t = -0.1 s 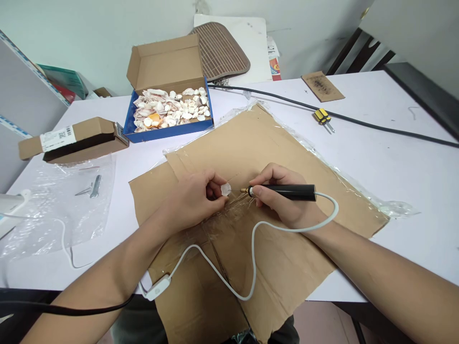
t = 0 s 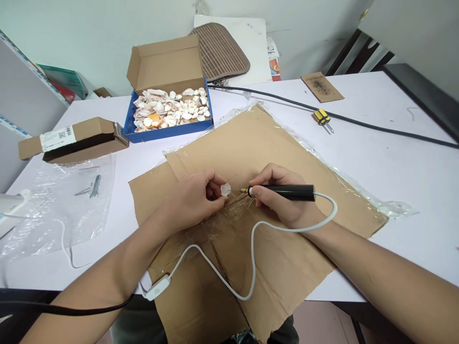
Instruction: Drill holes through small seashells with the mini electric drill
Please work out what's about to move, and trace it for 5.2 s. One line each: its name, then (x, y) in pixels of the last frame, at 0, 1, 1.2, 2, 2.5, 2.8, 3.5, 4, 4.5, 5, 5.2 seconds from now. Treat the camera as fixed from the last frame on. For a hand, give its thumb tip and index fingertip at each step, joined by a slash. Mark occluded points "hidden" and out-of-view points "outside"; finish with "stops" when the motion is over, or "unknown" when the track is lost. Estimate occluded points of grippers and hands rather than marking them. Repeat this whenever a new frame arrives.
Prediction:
right hand: (250, 188)/(255, 189) (249, 198)/(256, 189) (248, 192)/(258, 189) (247, 189)/(257, 189) (248, 192)/(258, 189) (248, 191)/(258, 189) (248, 189)/(258, 188) (249, 189)/(258, 189) (249, 189)/(259, 188) (249, 199)/(254, 189) (249, 192)/(255, 187)

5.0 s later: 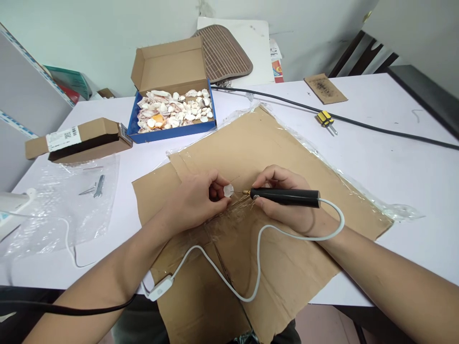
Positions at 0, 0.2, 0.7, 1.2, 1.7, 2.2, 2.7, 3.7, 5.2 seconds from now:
right hand: (253, 201)/(258, 190) (252, 193)/(258, 188) (251, 196)/(263, 190) (249, 190)/(265, 190) stops

